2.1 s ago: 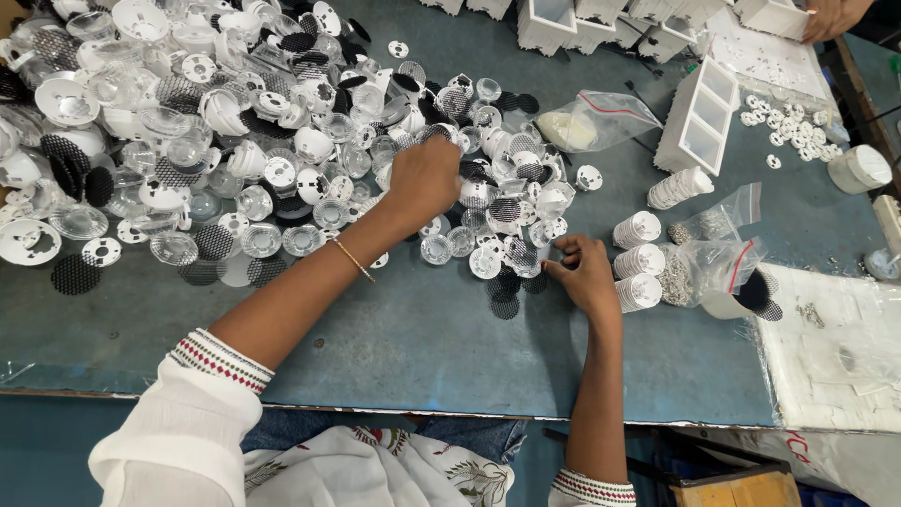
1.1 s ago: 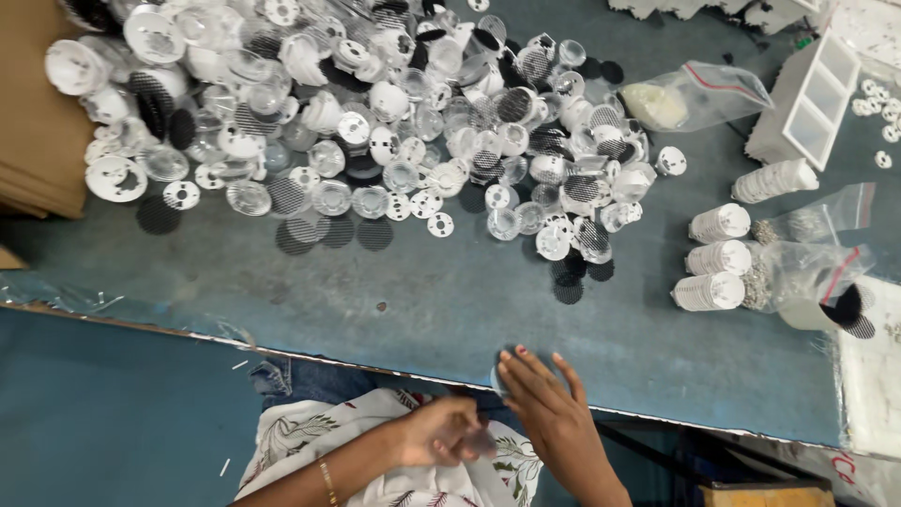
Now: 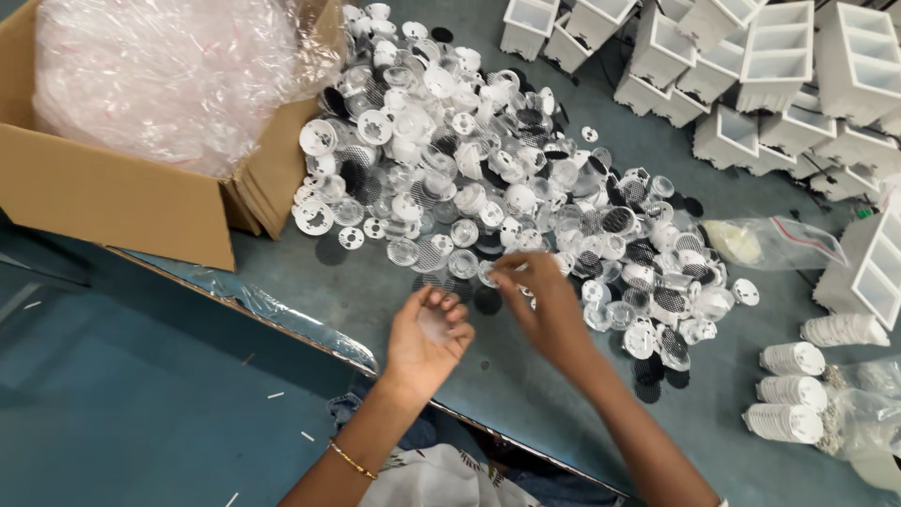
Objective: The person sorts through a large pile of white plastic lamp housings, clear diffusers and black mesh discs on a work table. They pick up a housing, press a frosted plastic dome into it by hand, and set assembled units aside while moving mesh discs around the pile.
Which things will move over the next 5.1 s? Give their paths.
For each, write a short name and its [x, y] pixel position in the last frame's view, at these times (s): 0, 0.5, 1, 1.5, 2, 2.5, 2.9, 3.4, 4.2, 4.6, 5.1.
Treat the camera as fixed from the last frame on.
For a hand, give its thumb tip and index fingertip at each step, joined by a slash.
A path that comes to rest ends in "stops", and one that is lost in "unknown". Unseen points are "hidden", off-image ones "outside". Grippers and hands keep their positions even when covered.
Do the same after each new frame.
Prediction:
stack of frosted plastic discs: [434, 325] [414, 180] [427, 163] [500, 209] [413, 160] [425, 158] [435, 156] [447, 153] [427, 130] [411, 142] [427, 159]
frosted plastic disc: hidden hidden hidden hidden hidden hidden hidden [477, 143] [431, 123] hidden hidden
left hand: [431, 284]/[436, 299] [406, 139]/[412, 160] [428, 130]/[434, 149] [502, 165]/[524, 198] [403, 127]/[413, 145] [432, 135]/[439, 149] [460, 174]/[470, 171] [462, 149]/[461, 146] [421, 121]/[426, 126] [404, 123]/[408, 126] [426, 136]/[433, 136]
right hand: [493, 294]/[489, 282] [471, 248]/[476, 234] [486, 231]/[496, 230] [508, 209]/[509, 195] [463, 176]/[459, 145] [544, 196]/[542, 188] [531, 190]/[521, 182] [522, 210]/[523, 201] [466, 182]/[458, 174] [452, 186]/[446, 185] [506, 171]/[502, 171]

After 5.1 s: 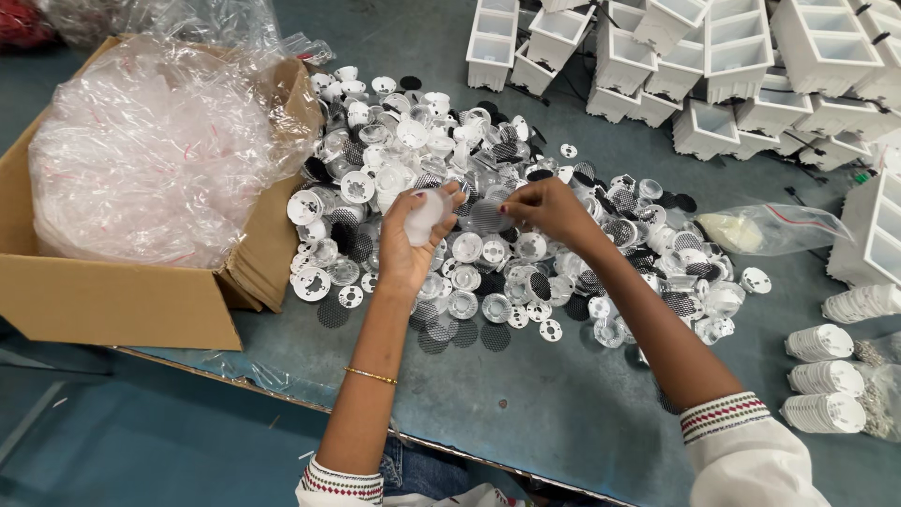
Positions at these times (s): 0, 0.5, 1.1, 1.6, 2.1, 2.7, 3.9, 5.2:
stack of frosted plastic discs: [424, 217] [463, 236] [416, 223] [408, 225] [430, 229] [463, 238] stops
frosted plastic disc: [487, 215] [500, 194] hidden hidden hidden hidden hidden hidden
left hand: [419, 196]/[427, 193] [450, 197]/[479, 206] [408, 193]/[414, 209] [399, 194]/[404, 210] [430, 199]/[430, 215] [474, 212]/[469, 225] [473, 218]/[469, 230] [476, 220]/[472, 232]
right hand: [506, 211]/[502, 211] [518, 186]/[512, 179] [488, 202]/[483, 185] [505, 223]/[503, 199] [572, 213]/[562, 204] [546, 199]/[546, 175] [599, 191]/[586, 177] [650, 226]/[675, 219]

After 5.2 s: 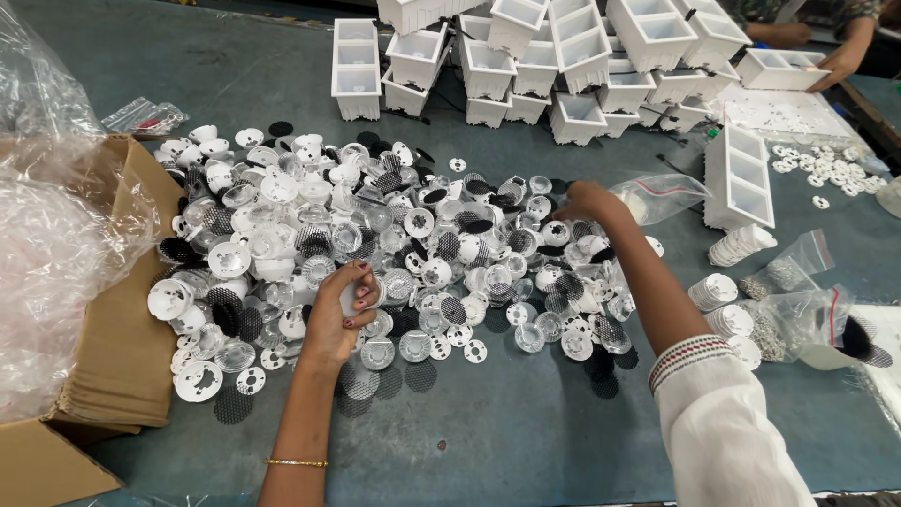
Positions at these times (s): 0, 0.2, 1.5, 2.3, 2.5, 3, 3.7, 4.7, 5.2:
stack of frosted plastic discs: [351, 299] [350, 296] [358, 296] [358, 296] [365, 295] [365, 292] [334, 298] [340, 310] [371, 312]
left hand: [361, 268]/[361, 281] [360, 267]/[360, 281] [370, 266]/[367, 278] [369, 268]/[369, 276] [374, 266]/[375, 272] [376, 264]/[377, 269] [342, 268]/[341, 284] [351, 280]/[350, 288] [384, 284]/[383, 292]
right hand: [548, 222]/[570, 209] [555, 222]/[560, 198] [560, 222]/[565, 183] [576, 181]/[575, 177] [574, 171]/[570, 166] [554, 190]/[550, 167] [547, 203]/[565, 187] [564, 209]/[566, 197] [577, 224]/[581, 203]

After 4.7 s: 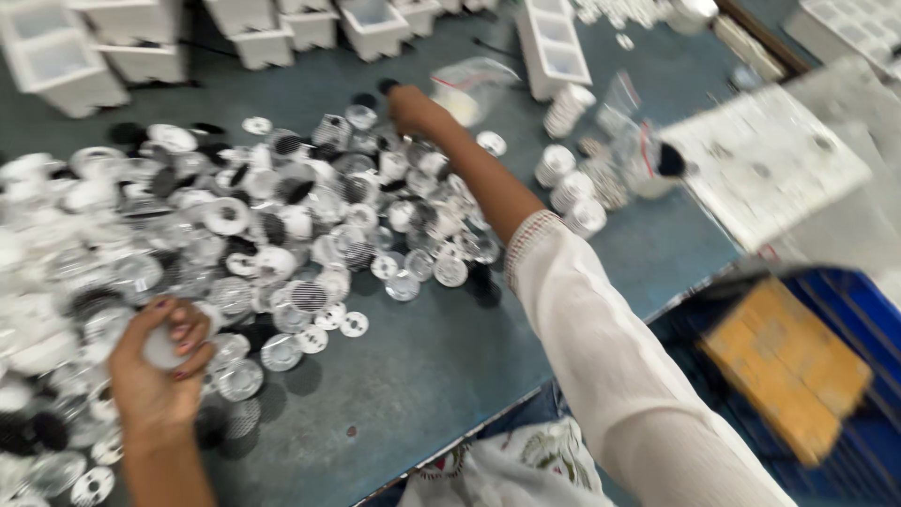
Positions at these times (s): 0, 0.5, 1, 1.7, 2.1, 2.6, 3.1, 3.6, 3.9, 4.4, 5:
stack of frosted plastic discs: [165, 345] [203, 330] [207, 323] [215, 317] [219, 315] [220, 313] [221, 314] [219, 316] [258, 302] [416, 247] [393, 242]
frosted plastic disc: hidden hidden hidden hidden hidden hidden hidden [413, 105] [388, 116] hidden hidden
left hand: [161, 308]/[166, 316] [204, 294]/[208, 304] [205, 287]/[210, 294] [215, 281]/[219, 288] [219, 279]/[225, 291] [219, 278]/[227, 288] [221, 278]/[228, 289] [219, 280]/[228, 293] [250, 259]/[268, 276] [393, 209]/[415, 208] [362, 215]/[387, 211]
right hand: [386, 132]/[384, 118] [407, 143]/[403, 119] [423, 141]/[396, 117] [427, 138]/[411, 117] [433, 138]/[426, 127] [401, 118]/[407, 109] [408, 134]/[421, 118] [411, 119]/[408, 99] [403, 125]/[394, 121] [421, 133]/[414, 127] [447, 142]/[441, 130]

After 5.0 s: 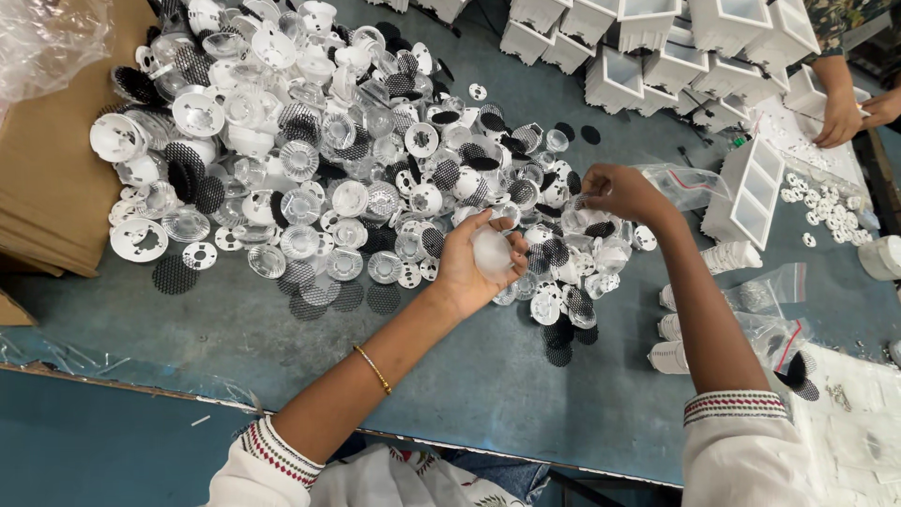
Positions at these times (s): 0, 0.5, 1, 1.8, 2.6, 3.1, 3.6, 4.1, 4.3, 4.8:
stack of frosted plastic discs: [491, 251] [491, 251] [487, 252] [480, 251] [467, 249] [466, 247] [465, 245] [466, 245] [462, 244] [442, 222]
frosted plastic disc: hidden [564, 193] [504, 220] hidden hidden hidden hidden hidden hidden hidden
left hand: [485, 212]/[506, 223] [487, 210]/[518, 214] [483, 214]/[509, 212] [476, 220]/[485, 232] [463, 220]/[463, 230] [465, 217]/[466, 228] [466, 216]/[468, 227] [468, 216]/[468, 229] [461, 213]/[463, 224] [427, 187]/[448, 192]
right hand: [584, 206]/[587, 193] [582, 188]/[579, 178] [548, 209]/[552, 201] [514, 167]/[522, 152] [305, 117]/[274, 71] [396, 118]/[389, 109] [437, 108]/[434, 105] [365, 66]/[372, 59] [312, 57]/[328, 53] [371, 54]/[380, 58]

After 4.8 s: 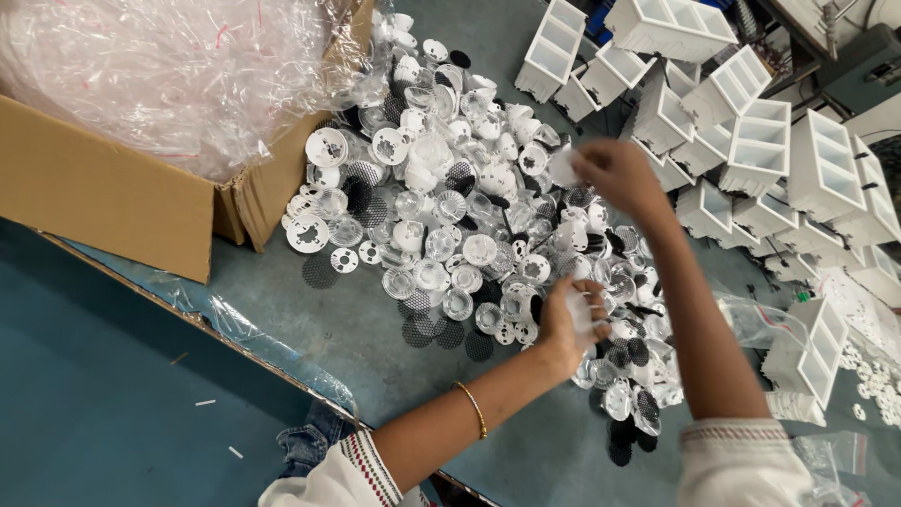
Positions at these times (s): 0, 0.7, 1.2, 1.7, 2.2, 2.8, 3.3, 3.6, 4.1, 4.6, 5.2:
clear zip bag of frosted discs: [757, 321] [757, 321] [757, 321] [757, 321] [757, 321] [757, 321] [757, 321] [757, 321] [736, 331] [718, 329] [735, 318]
stack of frosted plastic discs: [580, 314] [579, 322] [579, 328] [580, 327] [572, 315] [562, 300] [581, 328] [615, 346] [822, 344] [759, 345] [749, 334]
frosted plastic disc: hidden hidden hidden hidden hidden [549, 235] [581, 322] hidden hidden hidden hidden
left hand: [574, 279]/[594, 290] [589, 288]/[604, 295] [583, 295]/[590, 298] [588, 296]/[586, 311] [585, 297]/[591, 304] [552, 266]/[574, 275] [575, 284]/[582, 301] [613, 305]/[634, 328] [628, 325]/[650, 338] [618, 317]/[640, 340] [609, 310]/[625, 330]
right hand: [571, 160]/[573, 164] [481, 275]/[473, 236] [448, 203]/[430, 191] [515, 211]/[507, 190] [433, 236]/[442, 228] [555, 242]/[571, 235] [580, 356]/[589, 324] [619, 354]/[624, 327] [812, 349]/[807, 329] [766, 338]/[760, 320] [784, 318]/[785, 319]

